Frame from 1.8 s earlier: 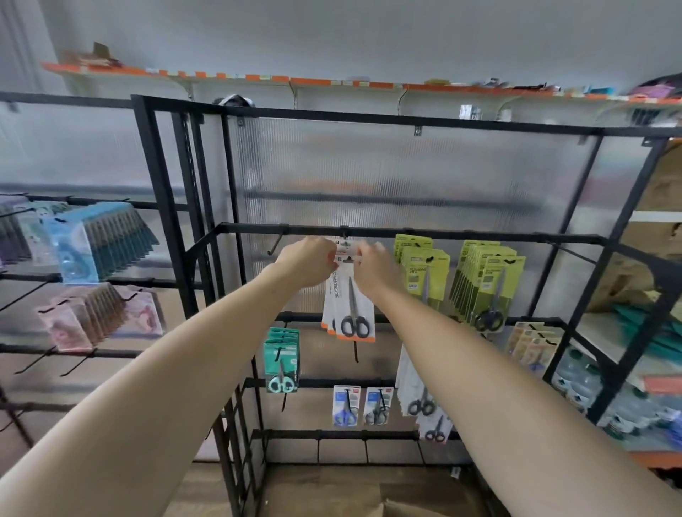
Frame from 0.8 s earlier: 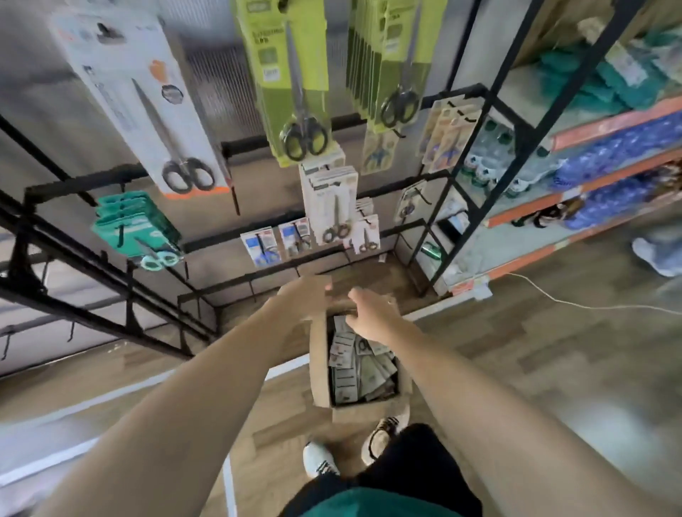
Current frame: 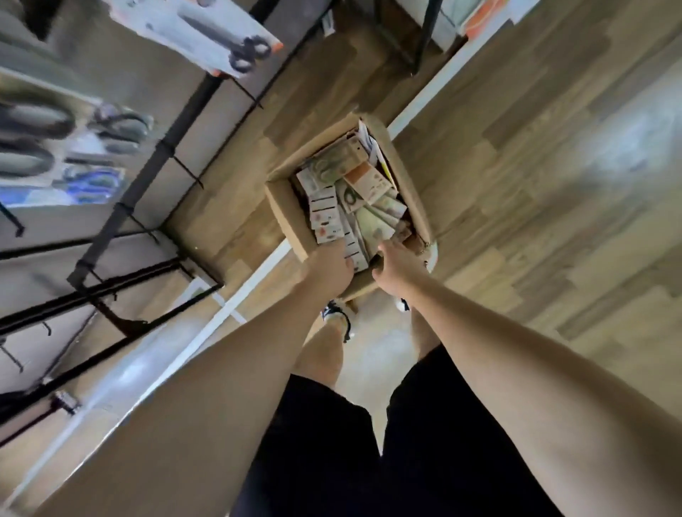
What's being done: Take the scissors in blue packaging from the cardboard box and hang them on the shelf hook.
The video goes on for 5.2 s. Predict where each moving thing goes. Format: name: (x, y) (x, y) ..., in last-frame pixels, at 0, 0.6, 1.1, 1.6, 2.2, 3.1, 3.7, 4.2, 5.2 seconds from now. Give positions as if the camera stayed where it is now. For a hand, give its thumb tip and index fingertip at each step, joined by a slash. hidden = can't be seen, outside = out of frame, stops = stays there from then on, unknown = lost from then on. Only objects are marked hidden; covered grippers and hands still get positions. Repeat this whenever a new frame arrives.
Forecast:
black scissors in white and orange pack: (353, 250) (353, 250) (343, 248) (346, 247) (366, 251) (54, 482) hidden hidden hidden
black scissors in white and orange pack: (325, 216) (325, 216) (327, 212) (324, 209) (347, 254) (25, 478) outside hidden hidden
left hand: (348, 256)/(343, 258) (325, 230)/(327, 220) (319, 224)/(323, 207) (328, 234)/(334, 223) (327, 248)/(331, 244) outside unknown
right hand: (374, 268)/(380, 240) (348, 258)/(359, 245) (348, 262)/(360, 248) (357, 246)/(357, 238) (374, 246)/(368, 246) outside unknown

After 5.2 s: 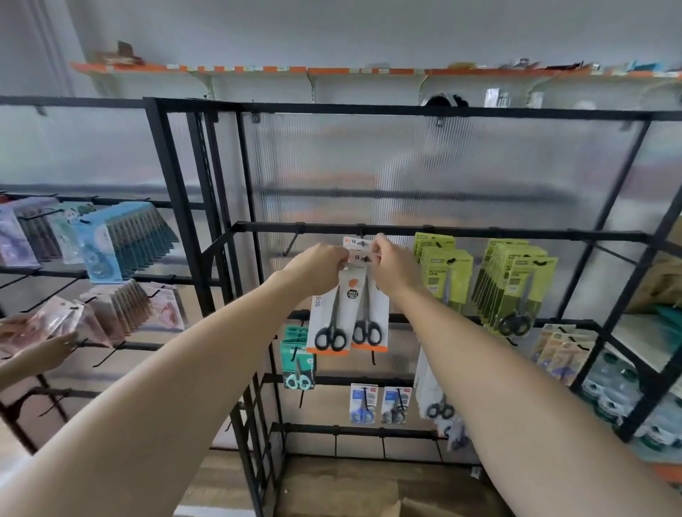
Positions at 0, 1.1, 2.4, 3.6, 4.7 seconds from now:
black scissors in white and orange pack: (334, 311) (353, 297) (361, 311) stops
left hand: (334, 262)/(340, 268) (350, 248)/(356, 251) (390, 472)/(389, 453) (480, 514)/(473, 508) outside
right hand: (378, 251)/(375, 256) (383, 264)/(383, 258) (403, 495)/(412, 471) outside outside

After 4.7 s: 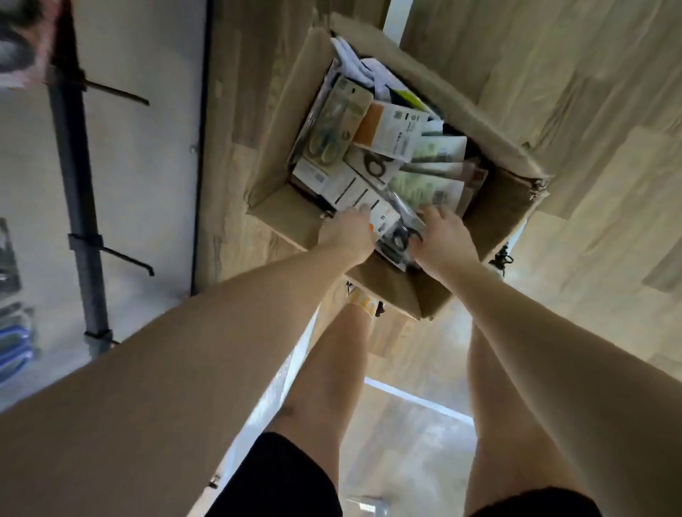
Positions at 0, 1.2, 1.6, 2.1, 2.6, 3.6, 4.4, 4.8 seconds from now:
large gray scissors in white pack: (390, 130) (371, 131) (368, 160) (407, 217) hidden hidden hidden hidden
black scissors in white and orange pack: (357, 197) (342, 187) (336, 190) (376, 234) (323, 380) outside hidden hidden
left hand: (372, 228)/(362, 213) (369, 217)/(349, 178) (356, 227)/(353, 195) (354, 267)/(360, 242) outside unknown
right hand: (414, 235)/(423, 206) (402, 173)/(399, 130) (419, 200)/(416, 180) (459, 245)/(440, 232) unknown

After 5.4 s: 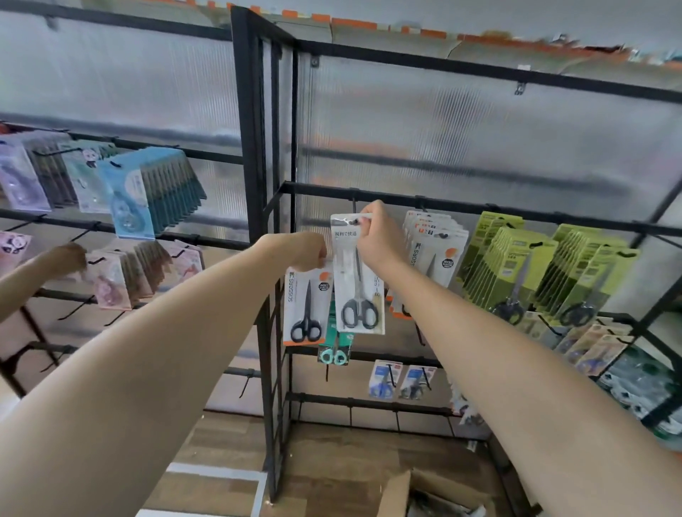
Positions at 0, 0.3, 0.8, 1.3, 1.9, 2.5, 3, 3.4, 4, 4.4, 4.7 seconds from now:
large gray scissors in white pack: (358, 275) (346, 261) (353, 227) (353, 227) (353, 227) (353, 227) (353, 227) (353, 227) hidden hidden hidden
black scissors in white and orange pack: (307, 304) (301, 299) (324, 317) (388, 324) (426, 304) (438, 291) (426, 285) (426, 285) (426, 285) hidden hidden
left hand: (322, 259)/(319, 262) (314, 258)/(311, 256) (332, 271)/(331, 269) (371, 267)/(369, 268) (415, 249)/(411, 251) (419, 244)/(408, 246) (422, 273)/(414, 274) (436, 374)/(429, 363) (524, 498)/(492, 492) outside outside
right hand: (367, 220)/(365, 218) (369, 211)/(389, 207) (358, 277)/(346, 267) (417, 275)/(406, 268) (458, 246)/(458, 239) (456, 233)/(453, 237) (457, 273)/(470, 267) (461, 403)/(467, 396) outside outside outside

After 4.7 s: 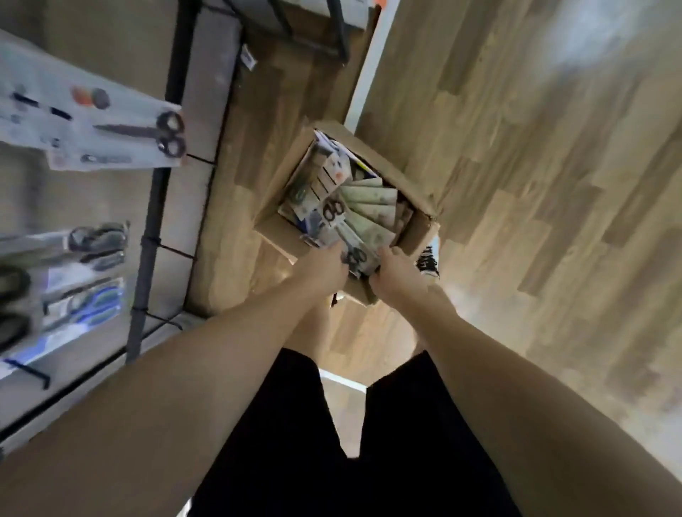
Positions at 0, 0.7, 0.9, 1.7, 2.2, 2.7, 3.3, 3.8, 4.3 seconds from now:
small gray scissors in white pack: (330, 211) (330, 211) (334, 210) (332, 226) (328, 234) (340, 229) (335, 229) (329, 225) (337, 242)
small black scissors in white and orange pack: (322, 183) (322, 183) (322, 183) (322, 183) (322, 183) (322, 183) (322, 183) (332, 179) (358, 212)
left hand: (345, 263)/(341, 257) (333, 227)/(329, 223) (343, 222)/(331, 210) (330, 256)/(327, 246) (328, 256)/(324, 247) (340, 264)/(335, 248) (304, 212)/(311, 211) (306, 205)/(312, 204) (318, 232)/(319, 232)
right hand: (369, 271)/(381, 249) (363, 249)/(368, 237) (362, 250)/(367, 242) (386, 243)/(382, 240) (364, 249)/(368, 251) (362, 236)/(353, 231) (353, 225)/(351, 218) (337, 179)/(346, 176) (371, 219)/(366, 214)

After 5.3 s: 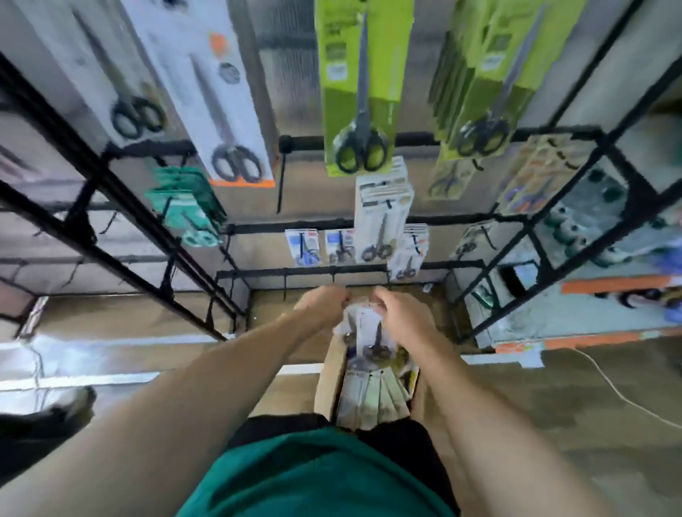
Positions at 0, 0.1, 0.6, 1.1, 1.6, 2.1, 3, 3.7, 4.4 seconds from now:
small gray scissors in white pack: (345, 323) (322, 323) (223, 312) (231, 300) (314, 318) (374, 325) (418, 285) (423, 268) (414, 287)
small black scissors in white and orange pack: (374, 333) (349, 324) (246, 318) (266, 313) (352, 319) (411, 329) (455, 290) (424, 260) (433, 247)
left hand: (335, 308)/(341, 308) (320, 295)/(324, 301) (209, 277)/(233, 277) (226, 258)/(244, 261) (314, 278)/(325, 275) (368, 292)/(373, 295) (400, 271)/(408, 268) (404, 263)/(413, 259) (399, 266)/(407, 263)
right hand: (375, 301)/(374, 291) (355, 291)/(355, 278) (273, 288)/(277, 293) (286, 275)/(287, 285) (370, 286)/(371, 293) (428, 304)/(426, 307) (466, 267)/(455, 260) (430, 257)/(422, 256) (422, 278)/(410, 272)

